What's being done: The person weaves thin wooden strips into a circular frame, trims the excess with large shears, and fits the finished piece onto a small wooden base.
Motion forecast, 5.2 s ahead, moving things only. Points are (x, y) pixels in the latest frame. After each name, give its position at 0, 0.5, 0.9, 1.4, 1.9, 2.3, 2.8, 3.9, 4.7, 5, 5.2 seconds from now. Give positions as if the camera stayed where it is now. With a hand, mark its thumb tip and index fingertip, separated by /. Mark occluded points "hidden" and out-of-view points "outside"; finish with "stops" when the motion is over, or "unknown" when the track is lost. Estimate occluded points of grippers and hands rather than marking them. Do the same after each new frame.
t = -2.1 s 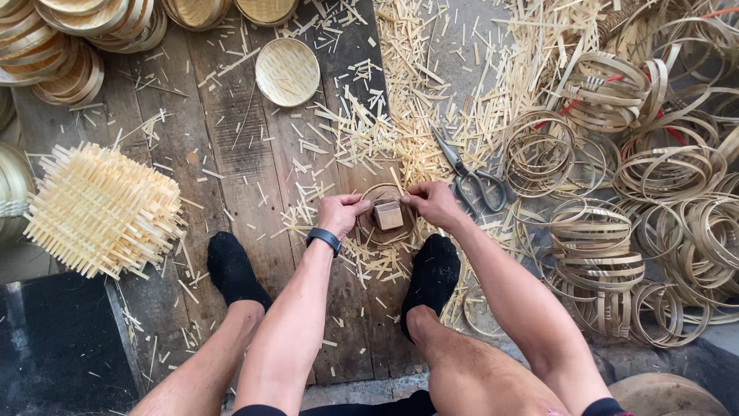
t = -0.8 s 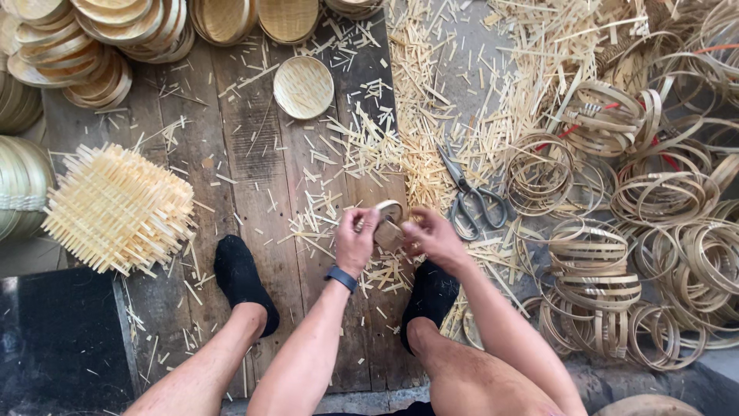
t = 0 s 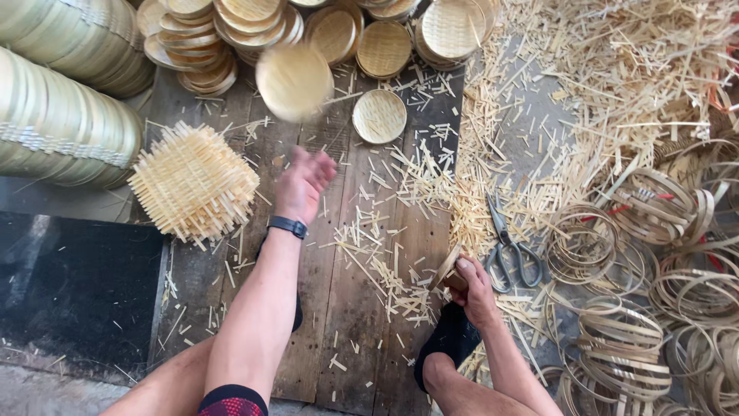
round wooden mold with block handle: (450, 272) (408, 251) (408, 245) (408, 245) hidden hidden hidden hidden hidden hidden hidden
round woven bamboo tray: (294, 81) (335, 13) stops
woven bamboo mat piece: (194, 181) (194, 181) (197, 181) (186, 167) (411, 244) (412, 246) (415, 240) (424, 275) stops
thin bamboo hoop: hidden hidden hidden hidden hidden hidden (599, 236) (467, 295) (449, 329) (432, 243) (431, 259)
left hand: (302, 156)/(324, 165) (384, 239)/(380, 230) (163, 204)/(143, 201) (139, 183)/(133, 185) (379, 247)/(376, 236) (383, 250)/(378, 240) (388, 243)/(374, 226) (454, 254)/(475, 254) (409, 229)/(415, 274) (385, 204)/(400, 214) (407, 224)/(411, 237)
right hand: (463, 262)/(453, 254) (428, 253)/(420, 251) (437, 265)/(429, 269) (439, 265)/(430, 267) (444, 253)/(448, 247) (442, 257)/(448, 251) (558, 261)/(569, 262) (478, 288)/(485, 256) (431, 285)/(428, 275) (494, 228)/(466, 235) (468, 235)/(453, 251)

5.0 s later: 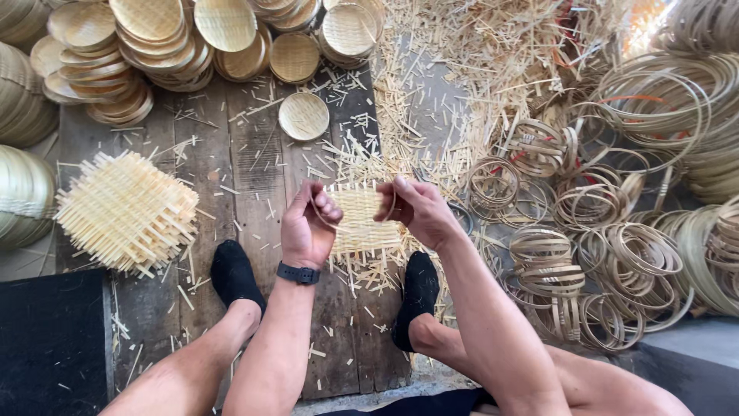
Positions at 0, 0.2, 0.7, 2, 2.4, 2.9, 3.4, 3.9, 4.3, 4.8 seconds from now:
woven bamboo mat piece: (364, 218) (364, 218) (364, 218) (341, 224) (341, 225) (340, 219) (338, 220) (340, 224) (348, 225) (347, 220)
thin bamboo hoop: (354, 206) (357, 222) (348, 225) (341, 229) (340, 229) (340, 224) (340, 227) (343, 232) stops
left hand: (303, 183)/(319, 189) (328, 197)/(335, 209) (321, 201)/(323, 216) (315, 230)/(299, 225) (316, 232)/(309, 232) (316, 226)/(311, 224) (317, 224)/(308, 225) (318, 230)/(314, 229) (343, 205)/(340, 203) (339, 202)/(340, 201)
right hand: (399, 176)/(380, 190) (381, 190)/(374, 209) (373, 195)/(374, 222) (366, 218)/(383, 210) (364, 220)/(378, 219) (365, 215)/(367, 211) (363, 218)/(367, 213) (368, 217)/(373, 215) (343, 254)/(345, 264) (364, 215)/(370, 215)

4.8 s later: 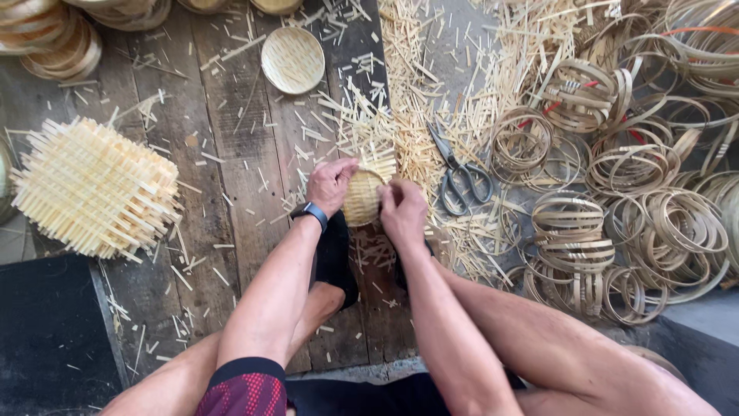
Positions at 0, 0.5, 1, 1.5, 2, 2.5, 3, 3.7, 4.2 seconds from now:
round wooden mold with block handle: hidden hidden (363, 170) (365, 205) (370, 199) (378, 193) stops
large metal shears: (455, 168) (455, 168) (455, 168) (454, 180) (449, 212) (428, 196) (432, 192) (429, 191) (421, 186)
woven bamboo mat piece: (364, 193) (360, 194) (362, 200) (364, 206) (370, 197) (376, 185) (378, 190) stops
left hand: (354, 166)/(356, 163) (352, 161)/(353, 169) (358, 179)/(357, 161) (363, 244)/(360, 231) (378, 211)/(384, 183) (389, 203)/(377, 178) (384, 207)/(378, 181) (393, 203)/(385, 180) (388, 207)/(381, 185)
right hand: (384, 185)/(391, 184) (374, 172)/(383, 187) (503, 152)/(524, 158) (460, 209)/(475, 188) (442, 224)/(464, 223) (440, 210)/(454, 198) (457, 196)/(462, 187) (439, 202)/(459, 186) (442, 193)/(454, 184)

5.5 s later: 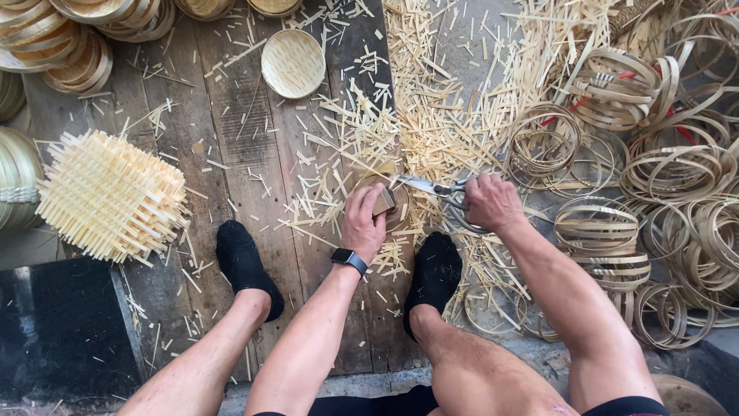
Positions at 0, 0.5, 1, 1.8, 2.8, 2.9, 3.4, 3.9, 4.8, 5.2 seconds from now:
round wooden mold with block handle: (380, 202) (377, 200) (380, 205) (382, 208) (391, 216) (389, 213) (383, 207) (393, 228) (392, 219) (385, 214)
large metal shears: (443, 192) (442, 191) (438, 193) (441, 193) (455, 160) stops
woven bamboo mat piece: (379, 201) (376, 200) (377, 202) (381, 204) (393, 214) (390, 214) (383, 210) (389, 229) (365, 229) (348, 227)
left hand: (381, 215)/(380, 185) (393, 221)/(387, 189) (382, 220)/(382, 191) (381, 226)/(395, 201) (375, 202)/(367, 194) (372, 198)/(366, 190) (366, 223)/(368, 226) (385, 229)/(387, 211) (378, 201)/(375, 192) (361, 196)/(370, 200)
right hand: (470, 198)/(480, 189) (463, 197)/(474, 189) (449, 202)/(469, 184) (455, 200)/(473, 194) (405, 194)/(410, 198) (409, 203)/(412, 207) (400, 215)/(405, 220) (401, 224)/(393, 212) (383, 227)/(402, 205) (379, 219)/(395, 205)

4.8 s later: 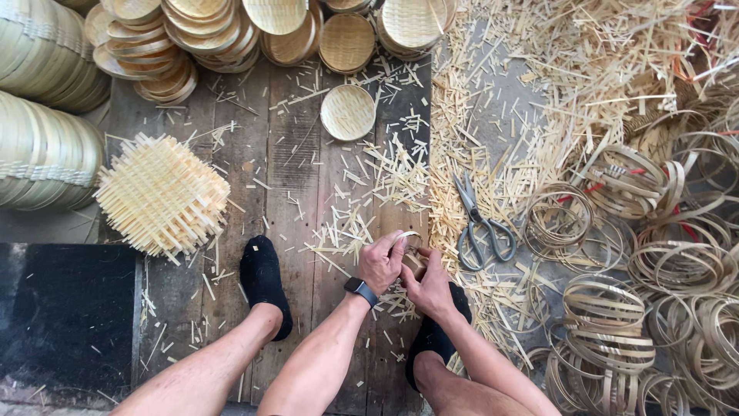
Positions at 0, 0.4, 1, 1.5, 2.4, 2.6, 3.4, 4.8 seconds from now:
round wooden mold with block handle: (411, 260) (404, 254) (418, 258) (375, 252) (383, 255) hidden hidden hidden
woven bamboo mat piece: (406, 250) (397, 243) (256, 11) (277, 28) stops
woven bamboo mat piece: (163, 194) (163, 194) (163, 194) (163, 194) (165, 148) (364, 239) (382, 248) (371, 243)
left hand: (403, 239)/(401, 232) (387, 233)/(393, 239) (317, 157)/(327, 164) (342, 234)/(336, 230) (149, 190)/(136, 188) (328, 247)/(322, 230) (344, 247)/(342, 240) (339, 239)/(320, 228)
right hand: (402, 266)/(422, 249) (400, 257)/(414, 248) (430, 251)/(418, 252) (397, 252)/(392, 253) (406, 256)/(403, 260) (422, 242)/(404, 243) (405, 252)/(412, 245) (537, 232)/(541, 228)

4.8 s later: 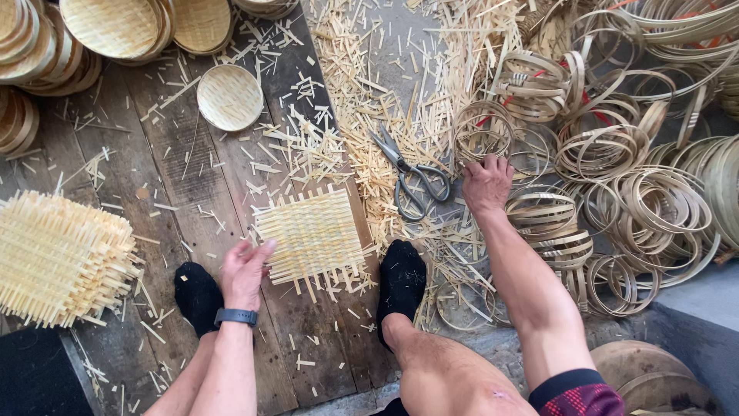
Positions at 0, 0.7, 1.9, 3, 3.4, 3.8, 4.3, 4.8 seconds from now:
woven bamboo mat piece: (309, 237) (280, 332) (280, 332) (280, 332) (273, 305) (273, 309) (276, 300) (267, 305)
thin bamboo hoop: (484, 133) (481, 221) (314, 278) (334, 247) stops
left hand: (270, 247)/(249, 241) (435, 242)/(427, 216) (259, 248)/(281, 258) (304, 246)/(298, 237) (305, 244)/(297, 239) (306, 240)/(299, 237) (310, 241)/(301, 237) (309, 229)/(308, 221)
right hand: (466, 173)/(469, 168) (504, 225)/(501, 205) (355, 233)/(339, 248) (355, 236)/(359, 231) (359, 232)/(362, 226) (358, 229)/(362, 223) (361, 231)/(366, 223) (356, 236)/(356, 257)

